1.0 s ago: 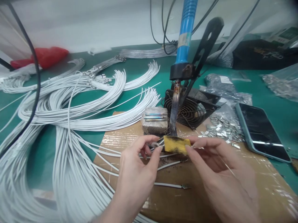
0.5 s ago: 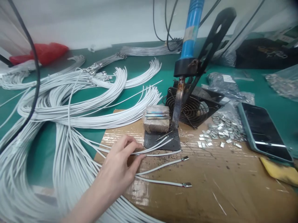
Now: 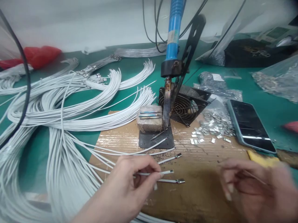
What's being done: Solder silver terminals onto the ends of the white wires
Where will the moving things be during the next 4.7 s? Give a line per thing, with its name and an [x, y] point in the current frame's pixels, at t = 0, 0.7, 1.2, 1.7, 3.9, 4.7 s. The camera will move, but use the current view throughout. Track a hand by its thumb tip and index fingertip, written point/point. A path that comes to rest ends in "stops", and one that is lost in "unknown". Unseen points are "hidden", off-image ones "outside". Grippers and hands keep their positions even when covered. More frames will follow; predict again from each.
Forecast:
white wire: [163, 173] [166, 169] [167, 169] [167, 170] [165, 170] [146, 183]
thin solder wire: hidden [215, 180] [209, 187] hidden hidden hidden
left hand: [158, 170]/[158, 181] [169, 169]/[163, 178] [171, 165]/[167, 180] [173, 166]/[168, 182] [174, 164]/[161, 173] [171, 175]/[163, 178]

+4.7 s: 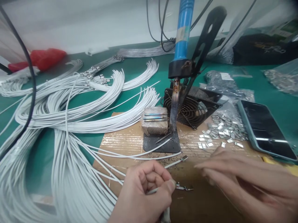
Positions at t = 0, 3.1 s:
white wire: [153, 191] [174, 164]
left hand: [180, 183]/[171, 186] [173, 166]/[168, 171]

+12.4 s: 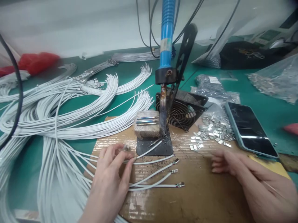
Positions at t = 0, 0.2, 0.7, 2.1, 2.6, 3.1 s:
white wire: [152, 149] [156, 156] [163, 172] [147, 177] [142, 176] [145, 171]
thin solder wire: hidden [260, 184] [247, 184] hidden hidden [196, 181]
small silver terminal: hidden hidden [195, 156] hidden [159, 165] [162, 161]
left hand: [129, 158]/[132, 159] [133, 165]/[133, 172] [164, 166]/[164, 179] [165, 166]/[159, 180] [164, 161]/[156, 167] [164, 164]/[159, 167]

